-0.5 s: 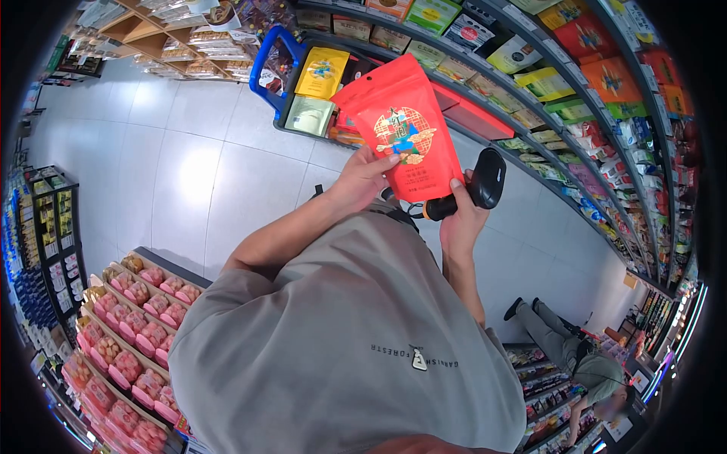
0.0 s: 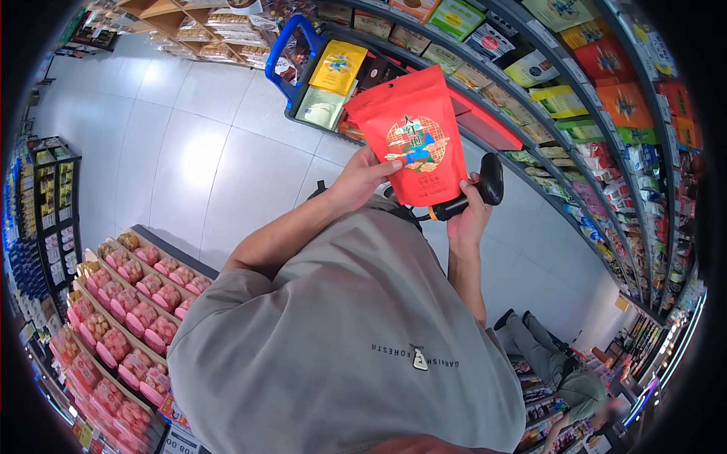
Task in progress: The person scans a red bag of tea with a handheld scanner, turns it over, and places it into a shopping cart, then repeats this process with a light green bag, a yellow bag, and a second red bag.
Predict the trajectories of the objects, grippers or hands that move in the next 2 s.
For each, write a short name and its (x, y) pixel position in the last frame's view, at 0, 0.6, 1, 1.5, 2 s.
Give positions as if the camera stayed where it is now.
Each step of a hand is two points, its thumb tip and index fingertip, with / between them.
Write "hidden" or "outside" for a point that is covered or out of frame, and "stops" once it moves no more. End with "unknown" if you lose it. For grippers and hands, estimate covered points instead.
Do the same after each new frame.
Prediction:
red tea bag: (413, 136) (429, 143) (443, 127) (459, 108) (400, 92)
black handheld barcode scanner: (483, 190) (500, 183) (509, 157) (518, 136) (500, 134)
left hand: (398, 161)/(402, 143) (395, 146)/(398, 130) (417, 129)/(419, 117) (467, 122)/(462, 110) (403, 99)/(393, 91)
right hand: (464, 183)/(473, 174) (484, 180)/(491, 169) (495, 155)/(499, 146) (507, 129)/(509, 125) (486, 130)/(488, 127)

